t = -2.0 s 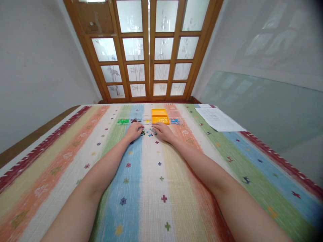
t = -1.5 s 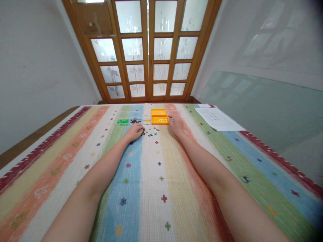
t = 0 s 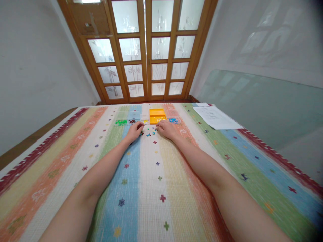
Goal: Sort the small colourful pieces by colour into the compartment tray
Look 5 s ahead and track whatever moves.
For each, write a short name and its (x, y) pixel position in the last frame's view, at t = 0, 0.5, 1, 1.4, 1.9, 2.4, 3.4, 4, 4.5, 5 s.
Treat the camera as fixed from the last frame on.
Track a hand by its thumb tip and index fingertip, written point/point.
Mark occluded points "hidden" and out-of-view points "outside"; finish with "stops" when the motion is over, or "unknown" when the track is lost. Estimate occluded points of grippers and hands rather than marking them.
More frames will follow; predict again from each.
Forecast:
small green bead: hidden hidden hidden hidden hidden (142, 128) (127, 120) hidden hidden hidden
left hand: (143, 128)/(144, 127) (141, 124)/(142, 123) (138, 125)/(140, 121) (143, 131)/(148, 130) (139, 131)/(142, 133) (140, 130)/(145, 129) (128, 121)/(130, 117) (121, 121)/(120, 117) (137, 125)/(141, 124) (142, 130)/(145, 129)
right hand: (158, 127)/(156, 128) (158, 127)/(156, 128) (158, 127)/(156, 129) (157, 127)/(156, 129) (158, 128)/(156, 129) (158, 128)/(156, 129) (157, 128)/(156, 129) (157, 128)/(156, 129) (157, 134)/(154, 134) (157, 134)/(154, 135)

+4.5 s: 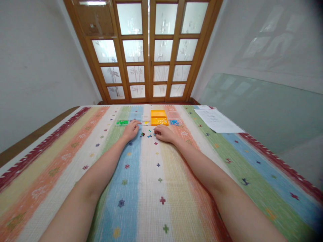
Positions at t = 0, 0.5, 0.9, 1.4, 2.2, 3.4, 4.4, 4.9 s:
small blue bead: (154, 134) (155, 134) (158, 127) (172, 119) hidden hidden hidden hidden
left hand: (138, 126)/(142, 125) (143, 130)/(146, 129) (143, 130)/(146, 130) (143, 131)/(146, 130) stops
right hand: (157, 135)/(155, 135) (158, 136)/(155, 136) (160, 129)/(158, 129) (173, 120)/(171, 118) (156, 135)/(154, 135) (162, 122)/(161, 118) (153, 134)/(152, 134) (154, 133)/(153, 134)

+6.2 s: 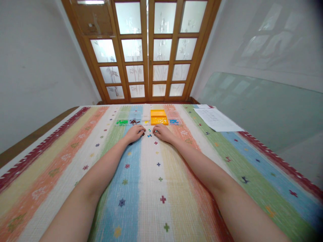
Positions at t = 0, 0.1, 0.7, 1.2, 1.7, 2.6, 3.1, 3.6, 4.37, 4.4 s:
small white bead: (153, 131) (153, 131) (163, 121) hidden hidden hidden hidden hidden hidden hidden
right hand: (155, 133)/(153, 134) (155, 132)/(153, 133) (164, 122)/(163, 120) (166, 121)/(164, 117) (157, 132)/(155, 131) (158, 131)/(157, 131) (158, 131)/(156, 131) (159, 131)/(155, 130) stops

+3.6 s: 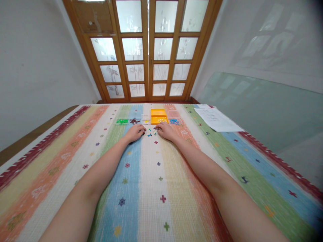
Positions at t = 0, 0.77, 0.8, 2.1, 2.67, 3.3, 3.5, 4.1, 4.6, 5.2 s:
small blue bead: hidden hidden hidden hidden (156, 129) (171, 117) (175, 117) hidden hidden hidden
right hand: (159, 130)/(156, 129) (161, 131)/(158, 130) (161, 131)/(157, 130) (168, 121)/(167, 120) (158, 131)/(156, 131) (172, 119)/(170, 118) (176, 118)/(175, 117) (158, 130)/(156, 131) stops

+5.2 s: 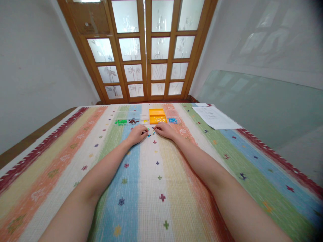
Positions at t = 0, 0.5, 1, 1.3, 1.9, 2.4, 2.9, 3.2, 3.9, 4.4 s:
small green bead: hidden (148, 134) (148, 134) (141, 125) (126, 121) hidden hidden hidden hidden hidden
left hand: (147, 134)/(149, 134) (147, 136)/(150, 136) (148, 134)/(149, 135) (142, 127)/(142, 127) (130, 122)/(131, 120) (132, 122)/(132, 119) (133, 123)/(133, 119) (134, 124)/(137, 123) (142, 131)/(145, 131) (142, 130)/(144, 131)
right hand: (156, 130)/(154, 131) (156, 130)/(154, 131) (156, 130)/(154, 131) (156, 130)/(154, 131) (156, 130)/(154, 131) (156, 130)/(155, 131) (146, 137)/(142, 137) (145, 138)/(140, 136) (149, 132)/(146, 132) (151, 130)/(150, 131)

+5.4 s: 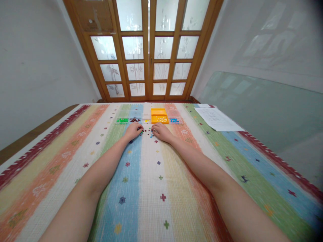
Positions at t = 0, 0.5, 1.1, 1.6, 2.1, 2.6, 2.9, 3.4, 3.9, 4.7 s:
small dark bead: (143, 128) (142, 129) (136, 122) (131, 120) (135, 119) hidden hidden hidden hidden hidden
small blue bead: (152, 130) (152, 129) (173, 118) hidden hidden hidden hidden hidden hidden hidden
small white bead: hidden hidden hidden hidden hidden hidden (155, 130) (156, 128) (161, 122) (161, 120)
left hand: (142, 129)/(143, 130) (143, 131)/(144, 132) (137, 123)/(136, 123) (132, 123)/(133, 122) (133, 123)/(135, 120) (135, 123)/(137, 120) (138, 126)/(141, 123) (140, 127)/(143, 125) stops
right hand: (153, 132)/(151, 132) (154, 130)/(153, 131) (174, 119)/(172, 118) (167, 122)/(166, 120) (167, 122)/(165, 121) (160, 127)/(158, 128) (157, 131)/(155, 132) (158, 130)/(156, 131) (162, 125)/(161, 125) (163, 123)/(161, 121)

